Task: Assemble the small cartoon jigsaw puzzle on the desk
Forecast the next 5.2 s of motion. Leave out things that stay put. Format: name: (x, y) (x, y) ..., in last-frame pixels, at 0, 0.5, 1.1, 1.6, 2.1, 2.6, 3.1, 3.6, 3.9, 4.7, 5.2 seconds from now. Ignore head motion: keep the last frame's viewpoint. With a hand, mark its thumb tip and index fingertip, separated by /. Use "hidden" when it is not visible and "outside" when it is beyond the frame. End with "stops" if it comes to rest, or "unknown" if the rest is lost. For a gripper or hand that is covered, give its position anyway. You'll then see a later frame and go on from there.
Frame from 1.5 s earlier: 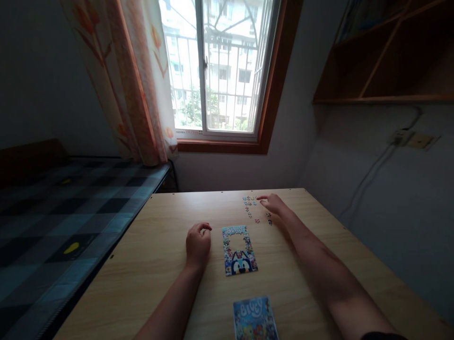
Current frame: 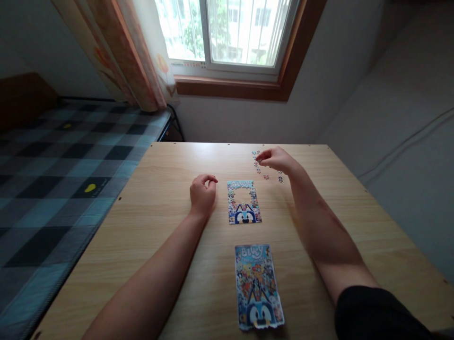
small jigsaw piece: (256, 159) (232, 181) (231, 182) (233, 183) (235, 191) stops
left hand: (211, 182)/(216, 183) (226, 183)/(227, 180) (224, 182)/(226, 182) (225, 183)/(226, 183) (228, 191)/(229, 188) (228, 191)/(229, 188) (228, 191)/(232, 187) (230, 190)/(233, 188) (223, 181)/(226, 181) (210, 178)/(213, 195) (209, 181)/(201, 191)
right hand: (259, 164)/(255, 162) (231, 182)/(233, 180) (230, 182)/(231, 180) (236, 184)/(232, 185) (239, 191)/(234, 192) (238, 191)/(234, 193) (238, 187)/(237, 186) (238, 185)/(239, 184) (253, 161)/(263, 166) (275, 139)/(283, 149) (257, 150)/(253, 150)

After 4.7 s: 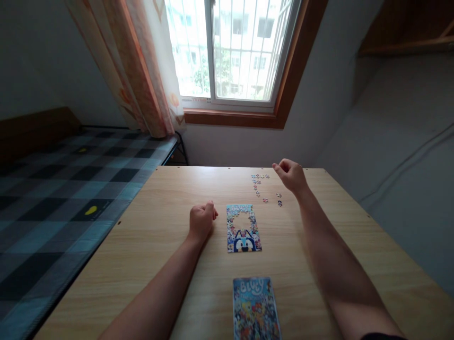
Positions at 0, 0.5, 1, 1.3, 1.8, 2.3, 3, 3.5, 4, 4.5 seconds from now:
small jigsaw piece: (253, 177) (253, 177) (249, 178) (247, 179) (240, 179) (241, 211) (240, 211) (236, 212) (238, 215) (238, 215)
left hand: (212, 202)/(214, 219) (210, 204)/(203, 215) (212, 203)/(205, 214) (212, 203)/(205, 214) (211, 202)/(204, 214) (233, 213)/(229, 216) (236, 217)/(240, 213) (233, 212)/(235, 210) (229, 214)/(232, 212) (230, 215)/(233, 213)
right hand: (274, 165)/(281, 174) (258, 173)/(254, 173) (248, 177)/(250, 174) (248, 178)/(252, 172) (242, 179)/(242, 178) (240, 207)/(237, 199) (238, 212)/(239, 208) (238, 213)/(235, 215) (242, 214)/(239, 215) (242, 215)/(240, 218)

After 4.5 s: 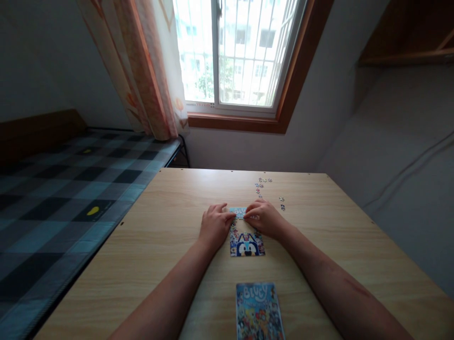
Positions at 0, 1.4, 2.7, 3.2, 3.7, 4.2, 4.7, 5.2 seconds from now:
small jigsaw piece: (257, 185) (257, 185) (246, 188) (248, 212) (246, 217) stops
left hand: (233, 217)/(236, 216) (230, 209)/(234, 204) (229, 209)/(229, 202) (238, 217)/(242, 212) (241, 218)/(242, 217) stops
right hand: (245, 218)/(243, 221) (258, 199)/(256, 191) (245, 190)/(244, 190) (248, 210)/(245, 208) (247, 215)/(242, 205) (244, 221)/(237, 217) (245, 216)/(248, 214) (245, 219)/(249, 216)

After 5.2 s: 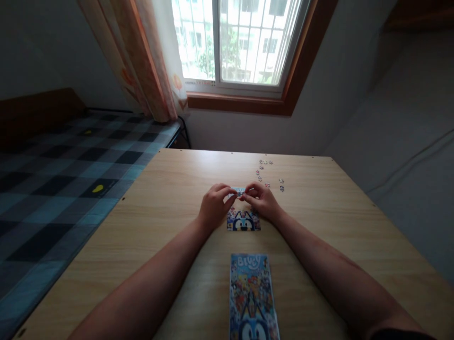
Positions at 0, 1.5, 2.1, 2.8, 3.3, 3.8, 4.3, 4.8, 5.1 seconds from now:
left hand: (235, 196)/(237, 197) (233, 199)/(233, 195) (232, 199)/(234, 195) (233, 198)/(235, 194) (232, 197)/(235, 195) (226, 190)/(228, 183) (220, 188)/(214, 180) (217, 190)/(208, 179) (188, 185)/(178, 176)
right hand: (240, 198)/(245, 196) (249, 198)/(247, 199) (247, 198)/(245, 200) (257, 194)/(249, 198) (254, 195)/(248, 200) (256, 194)/(247, 193) (260, 192)/(253, 190) (278, 203)/(278, 182) (290, 203)/(299, 188)

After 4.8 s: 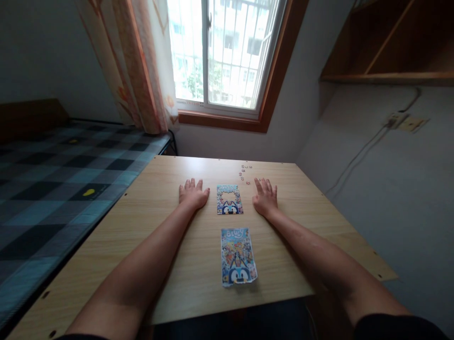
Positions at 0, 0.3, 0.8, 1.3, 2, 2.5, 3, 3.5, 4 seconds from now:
left hand: (208, 187)/(200, 180) (182, 184)/(173, 178) (172, 178)/(160, 173) (165, 180)/(162, 179) (162, 180)/(160, 184) stops
right hand: (256, 195)/(256, 179) (266, 196)/(272, 185) (265, 187)/(271, 181) unknown

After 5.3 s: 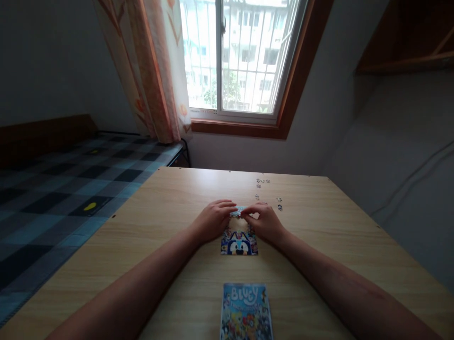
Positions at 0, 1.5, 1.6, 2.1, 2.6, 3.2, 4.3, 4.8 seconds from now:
left hand: (229, 216)/(240, 212) (226, 218)/(241, 216) (226, 218)/(241, 216) (228, 216)/(241, 217) (223, 211)/(236, 207) (226, 203)/(225, 198) (223, 205)/(222, 201) (224, 204)/(222, 201)
right hand: (244, 215)/(239, 216) (252, 213)/(243, 215) (250, 215)/(242, 219) (251, 213)/(242, 216) (255, 210)/(246, 213) (253, 215)/(245, 219) (293, 195)/(285, 189) (285, 193)/(279, 190)

